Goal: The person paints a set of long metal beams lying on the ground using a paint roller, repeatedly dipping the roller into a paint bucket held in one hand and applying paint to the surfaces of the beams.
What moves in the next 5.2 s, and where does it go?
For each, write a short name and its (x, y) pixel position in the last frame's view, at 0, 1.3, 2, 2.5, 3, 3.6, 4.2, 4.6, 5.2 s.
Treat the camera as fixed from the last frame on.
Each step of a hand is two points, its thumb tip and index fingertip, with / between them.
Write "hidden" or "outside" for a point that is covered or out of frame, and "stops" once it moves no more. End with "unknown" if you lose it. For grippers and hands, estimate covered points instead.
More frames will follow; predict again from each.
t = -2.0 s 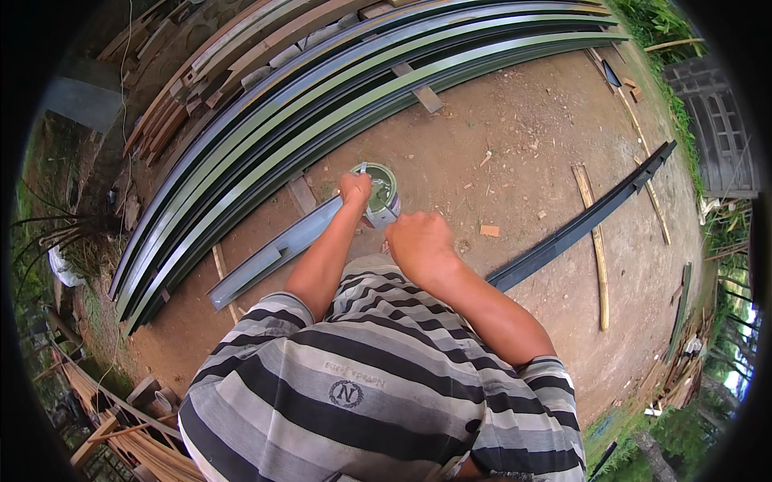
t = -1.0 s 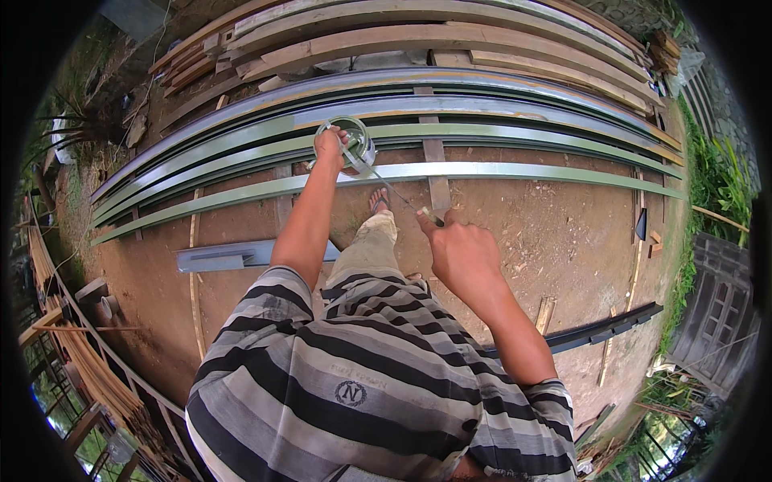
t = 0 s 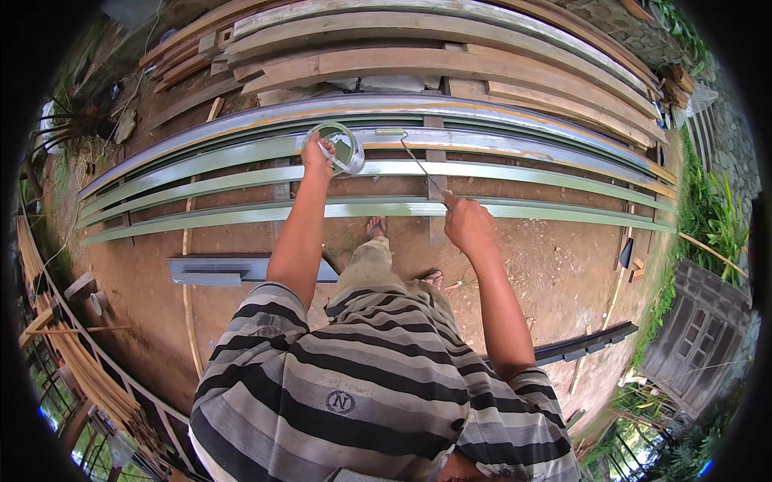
small can of green paint: (338, 149) (316, 228) (324, 213) (358, 214) (373, 227) (371, 227) (369, 215) (364, 214) (374, 223)
long-handled mini paint roller: (425, 171) (444, 168) (453, 164) (469, 169) (482, 165) (500, 173) (472, 238) (474, 255) (434, 245)
left hand: (315, 131)/(323, 138) (272, 233)/(283, 236) (293, 208)/(302, 214) (329, 210)/(336, 216) (350, 222)/(355, 228) (347, 223)/(354, 228) (342, 206)/(351, 212) (336, 206)/(346, 211) (349, 215)/(360, 220)
right hand: (456, 213)/(450, 198) (458, 201)/(459, 194) (474, 187)/(474, 180) (486, 191)/(488, 183) (496, 191)/(497, 186) (527, 199)/(523, 189) (550, 269)/(526, 252) (541, 277)/(515, 267) (458, 264)/(456, 262)

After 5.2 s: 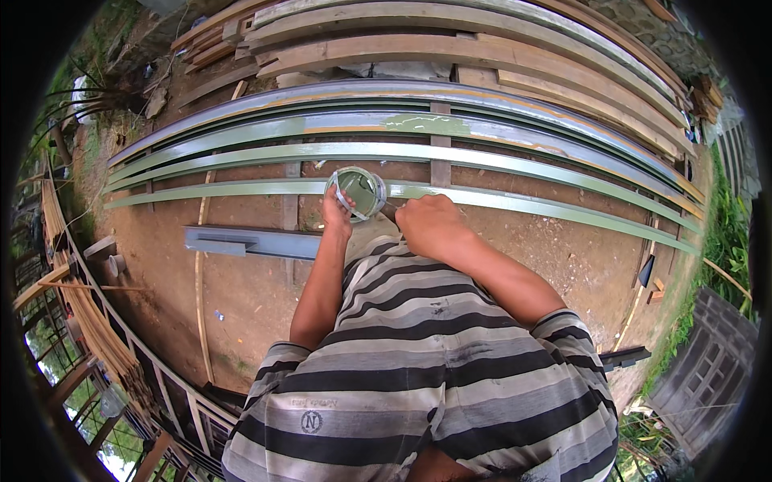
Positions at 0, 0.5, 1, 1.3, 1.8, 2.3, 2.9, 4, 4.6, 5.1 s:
small can of green paint: (357, 193) (362, 177) (390, 138) (415, 116) (418, 112) (374, 153) (346, 193) (323, 218) stops
long-handled mini paint roller: (390, 205) (409, 207) (473, 172) (522, 161) (521, 158) (525, 158) (536, 164) (557, 169) (551, 169) (540, 172)
left hand: (332, 183)/(343, 189) (341, 162)/(352, 169) (368, 106)/(378, 118) (393, 86)/(399, 98) (394, 86)/(401, 98) (343, 133)/(352, 145) (306, 187)/(315, 195) (283, 224)/(291, 227) stops
right hand: (414, 227)/(414, 226) (473, 257)/(448, 228) (529, 245)/(509, 208) (562, 243)/(551, 208) (534, 196)/(536, 192) (536, 190)/(539, 187) (550, 191)/(552, 189) (571, 194)/(573, 192) (568, 196)/(569, 194) (555, 196)/(558, 192)

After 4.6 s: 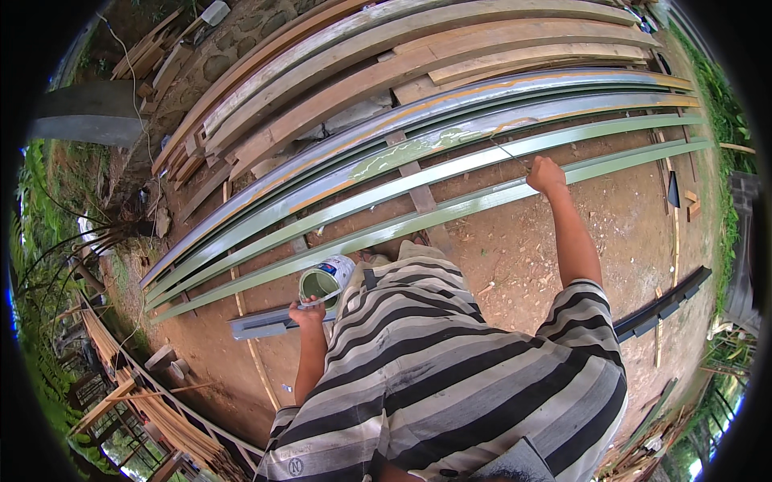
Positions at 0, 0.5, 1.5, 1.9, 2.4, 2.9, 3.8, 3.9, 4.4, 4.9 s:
small can of green paint: (326, 281) (327, 283) (326, 289) (327, 288) (322, 298) (324, 331) (315, 342) (311, 341) (325, 354) (338, 365)
long-handled mini paint roller: (508, 152) (499, 161) (465, 165) (473, 166) (450, 155) (381, 179) (365, 191) stops
left hand: (293, 302)/(303, 299) (296, 303)/(304, 300) (298, 311)/(307, 310) (299, 311)/(308, 310) (292, 327)/(303, 324) (303, 361)/(311, 354) (309, 365)/(311, 359) (307, 366)/(309, 361) (316, 378)/(320, 371) (331, 390)/(335, 383)
right hand: (536, 172)/(539, 167) (524, 178)/(528, 171) (494, 196)/(500, 197) (508, 188)/(514, 193) (504, 162)/(490, 157) (432, 178)/(421, 174) (400, 186)/(389, 181) (407, 179)/(402, 174) (418, 187)/(421, 182) (415, 189)/(400, 186)

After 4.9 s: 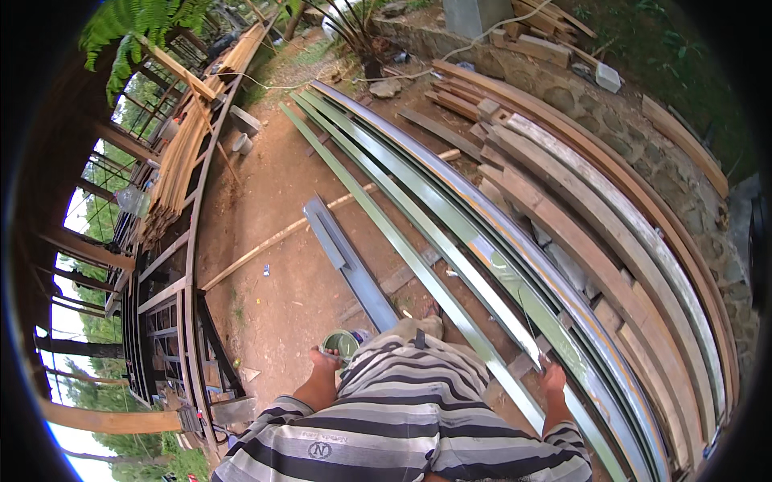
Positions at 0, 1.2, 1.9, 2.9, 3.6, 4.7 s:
small can of green paint: (344, 347) (371, 330) (379, 332) (382, 333) (378, 323) (387, 323)
long-handled mini paint roller: (528, 323) (475, 267) (460, 252) (430, 224) (445, 236) (412, 205)
left hand: (313, 346)/(323, 349) (343, 335)/(351, 340) (353, 339)/(360, 344) (364, 346)/(369, 348) (370, 335)/(375, 337) (372, 338)/(375, 340)
right hand: (543, 374)/(542, 359) (479, 313)/(479, 298) (464, 301)/(465, 285) (429, 269)/(432, 257) (454, 273)/(456, 259) (413, 240)/(417, 225)

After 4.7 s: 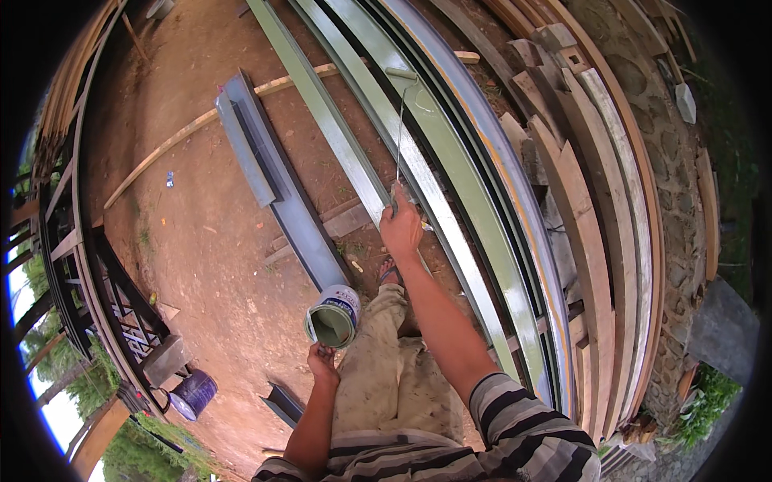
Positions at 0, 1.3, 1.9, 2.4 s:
small can of green paint: (333, 317) (339, 310) (370, 316) (413, 346)
long-handled mini paint roller: (399, 142) (441, 215) (488, 302) (513, 367)
left hand: (316, 342)/(321, 345) (317, 335)/(322, 338) (338, 332)/(342, 337) (377, 358)/(382, 364)
right hand: (391, 210)/(400, 183) (427, 297)/(441, 268) (471, 371)/(484, 350) (499, 417)/(508, 402)

